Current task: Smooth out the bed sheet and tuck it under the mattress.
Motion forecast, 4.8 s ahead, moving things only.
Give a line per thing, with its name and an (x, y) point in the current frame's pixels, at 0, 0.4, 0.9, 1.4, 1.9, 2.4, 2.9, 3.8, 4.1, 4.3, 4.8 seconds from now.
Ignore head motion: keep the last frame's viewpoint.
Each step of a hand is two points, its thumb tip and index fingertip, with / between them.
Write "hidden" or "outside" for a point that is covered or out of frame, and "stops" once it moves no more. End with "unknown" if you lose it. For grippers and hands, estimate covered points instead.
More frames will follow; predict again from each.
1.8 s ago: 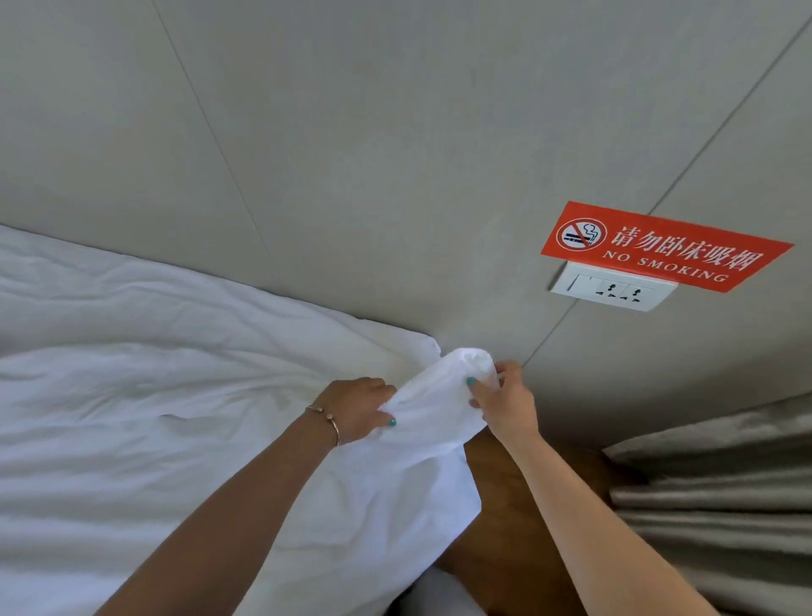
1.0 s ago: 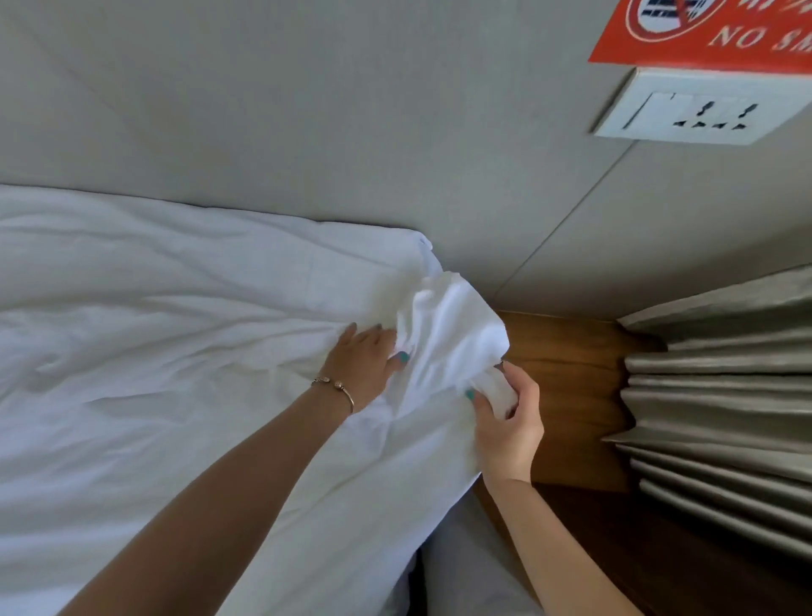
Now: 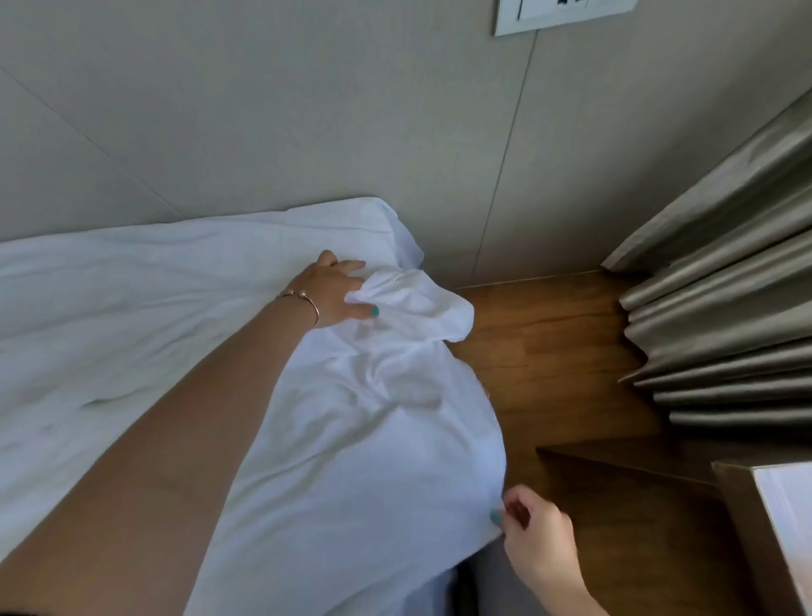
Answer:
white bed sheet: (298, 438) (307, 448) (309, 461) (318, 477) (312, 479) (110, 569) outside (88, 462) (158, 440) (158, 378) (217, 387)
left hand: (375, 308)/(361, 291) (396, 329)/(395, 297) (415, 406)/(431, 352) (422, 406)/(420, 351) (418, 400)/(409, 379) (264, 329)/(240, 323) (246, 318)/(226, 283) (206, 339)/(207, 312) (169, 331)/(168, 336) (112, 238)/(115, 241) (214, 246)/(195, 219)
right hand: (496, 515)/(500, 515) (504, 462)/(511, 446) (455, 462)/(466, 457) (454, 447)/(483, 441) (450, 480)/(505, 449) (374, 516)/(395, 521) (455, 574)/(467, 584) (295, 298)/(281, 282) (288, 256)/(301, 264) (280, 185)/(287, 202) (304, 211)/(308, 184)

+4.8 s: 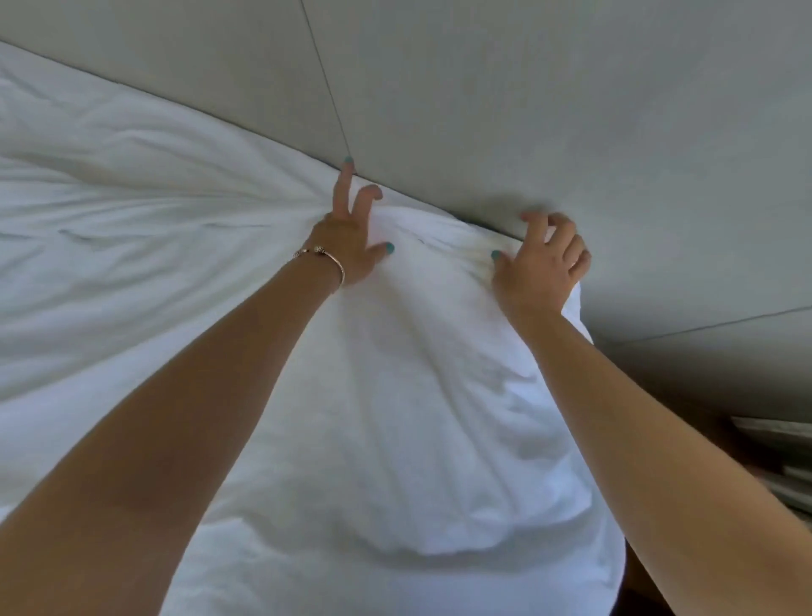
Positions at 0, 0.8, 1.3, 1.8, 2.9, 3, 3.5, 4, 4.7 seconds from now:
white bed sheet: (317, 406) (232, 473) (322, 360) (350, 305) outside outside outside outside outside
left hand: (385, 242)/(380, 200) (345, 408)/(330, 389) (386, 182)/(348, 178) (368, 142)/(343, 153) outside outside outside outside outside
right hand: (504, 254)/(526, 225) (494, 440)/(493, 397) (507, 236)/(516, 235) (549, 232)/(560, 222) outside/(378, 611) (447, 611)/(384, 558) (443, 558)/(425, 543) (423, 544)/(428, 562) (504, 613)/(484, 575)

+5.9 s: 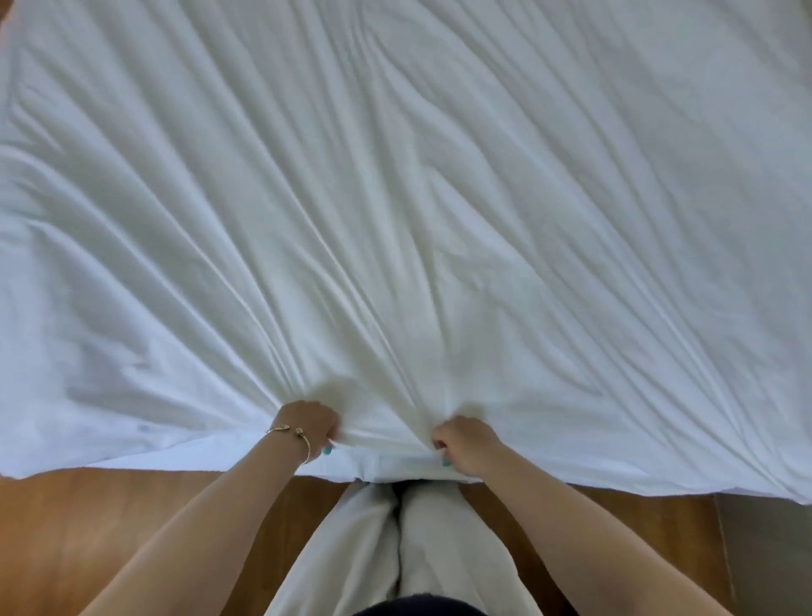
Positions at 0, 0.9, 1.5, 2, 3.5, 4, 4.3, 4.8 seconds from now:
white bed sheet: (406, 229) (191, 195) (109, 172) outside outside outside outside outside
left hand: (319, 427)/(329, 432) (86, 393)/(94, 336) (51, 304)/(0, 265) outside outside outside outside outside
right hand: (455, 449)/(452, 452) (117, 454)/(122, 366) outside/(63, 321) outside outside outside outside outside

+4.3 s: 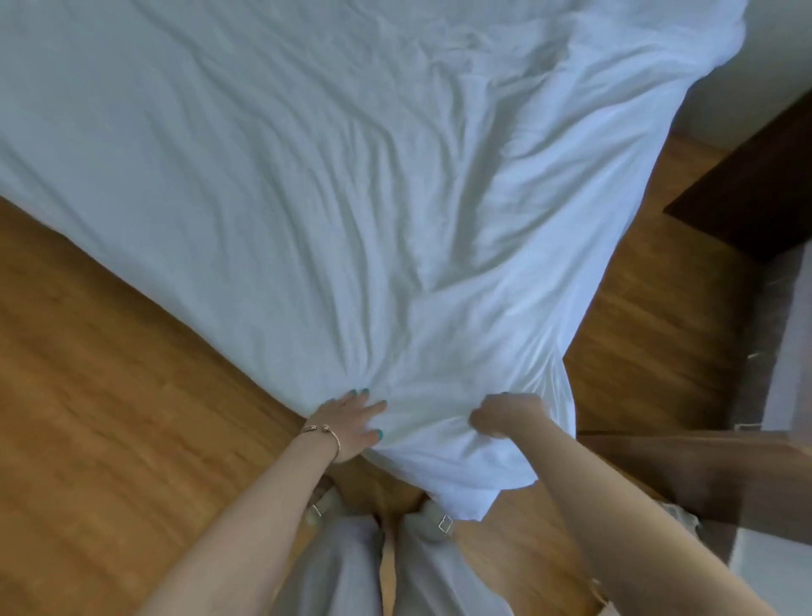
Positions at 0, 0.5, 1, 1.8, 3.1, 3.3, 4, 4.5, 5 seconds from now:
white bed sheet: (368, 191) (272, 124) (155, 74) outside outside (436, 108) stops
left hand: (379, 429)/(384, 402) (170, 287)/(170, 257) (68, 229)/(97, 200) outside outside outside outside outside outside
right hand: (484, 420)/(485, 414) (217, 304)/(221, 270) (98, 214)/(114, 201) outside outside outside outside outside outside

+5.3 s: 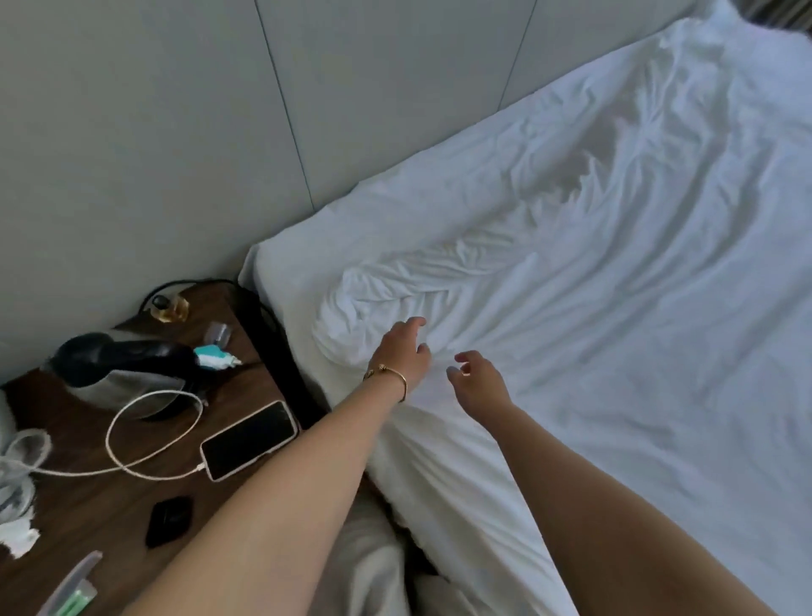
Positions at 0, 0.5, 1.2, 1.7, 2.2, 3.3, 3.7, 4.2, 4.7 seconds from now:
white bed sheet: (634, 318) (585, 222) (498, 206) (456, 222) (451, 227) (373, 224) (455, 239) (520, 359) (597, 449)
left hand: (421, 343)/(424, 320) (454, 267)/(452, 233) (349, 203)/(334, 221) (329, 268)/(301, 258) (288, 223)/(285, 216) (293, 220)/(267, 241) (338, 251)/(341, 234) (440, 478)/(448, 446) (446, 564)/(463, 565)
right hand: (452, 367)/(457, 357) (478, 218)/(518, 219) (415, 228)/(416, 212) (348, 242)/(349, 212) (364, 231)/(368, 216) (323, 194)/(350, 184) (378, 253)/(388, 232) (491, 529)/(504, 507) outside

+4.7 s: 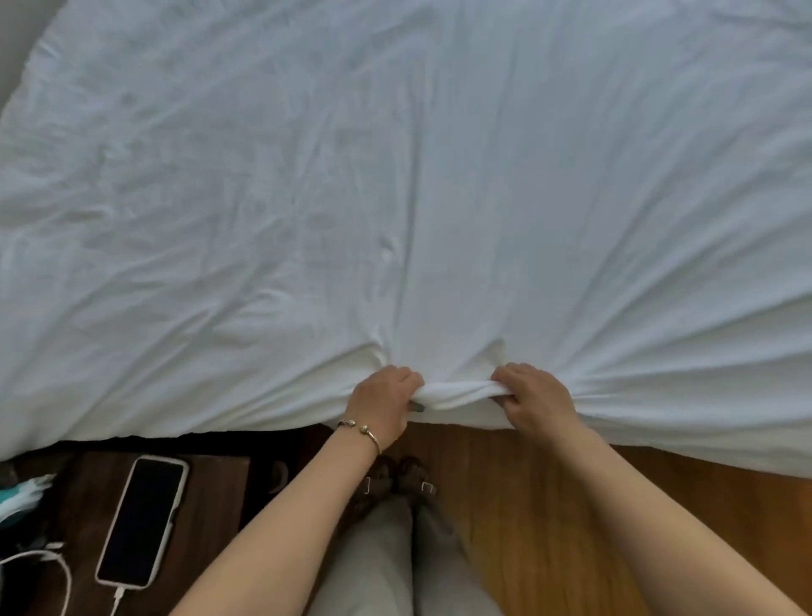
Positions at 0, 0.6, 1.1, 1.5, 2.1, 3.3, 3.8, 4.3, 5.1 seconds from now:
white bed sheet: (419, 210) (518, 204) (715, 262) (755, 276) outside outside outside outside outside
left hand: (403, 413)/(412, 398) (541, 463)/(549, 425) (733, 468)/(720, 407) (735, 487)/(727, 483) outside outside outside outside outside
right hand: (497, 394)/(495, 390) (628, 424)/(627, 388) (767, 479)/(760, 416) outside/(805, 487) outside outside outside outside outside

